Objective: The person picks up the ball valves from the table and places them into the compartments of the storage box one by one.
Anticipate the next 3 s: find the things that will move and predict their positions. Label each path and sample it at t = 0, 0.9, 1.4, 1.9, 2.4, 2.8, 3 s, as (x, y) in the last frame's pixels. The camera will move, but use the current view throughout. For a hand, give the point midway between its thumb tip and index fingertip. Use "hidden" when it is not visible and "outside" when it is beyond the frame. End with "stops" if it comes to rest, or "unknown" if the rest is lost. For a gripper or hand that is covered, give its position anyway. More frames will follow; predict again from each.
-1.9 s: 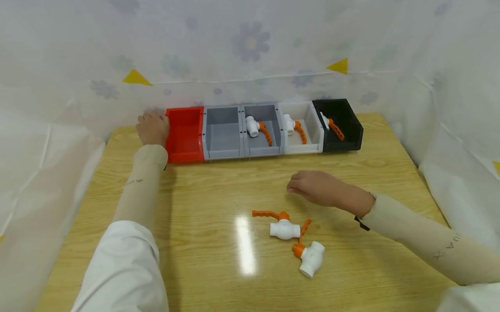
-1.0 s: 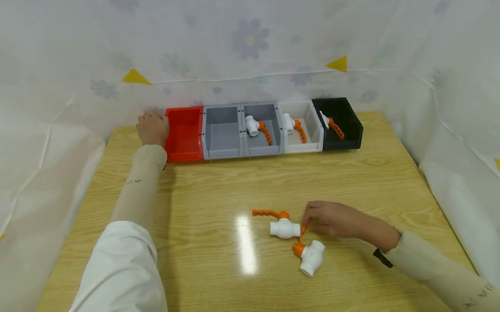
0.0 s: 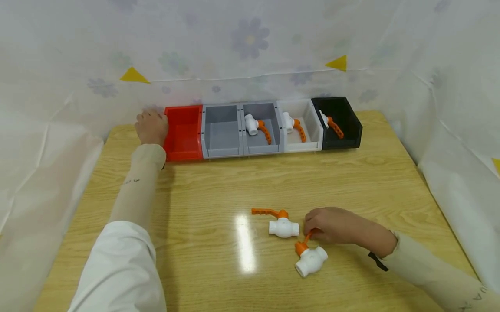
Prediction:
white ball valve with orange handle: (307, 256) (297, 258) (290, 258) (275, 232) (267, 201) (256, 174) (248, 161)
right hand: (312, 239) (314, 247) (308, 251) (295, 233) (285, 208) (272, 182) (265, 170)

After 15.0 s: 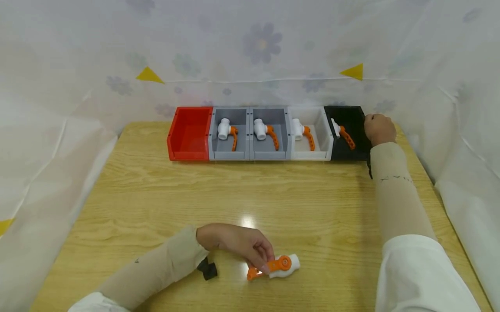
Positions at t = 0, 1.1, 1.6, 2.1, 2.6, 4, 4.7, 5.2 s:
white ball valve with orange handle: (282, 265) (234, 152) (204, 133) (199, 125) (193, 124) stops
left hand: (270, 269) (226, 176) (205, 149) (201, 139) stops

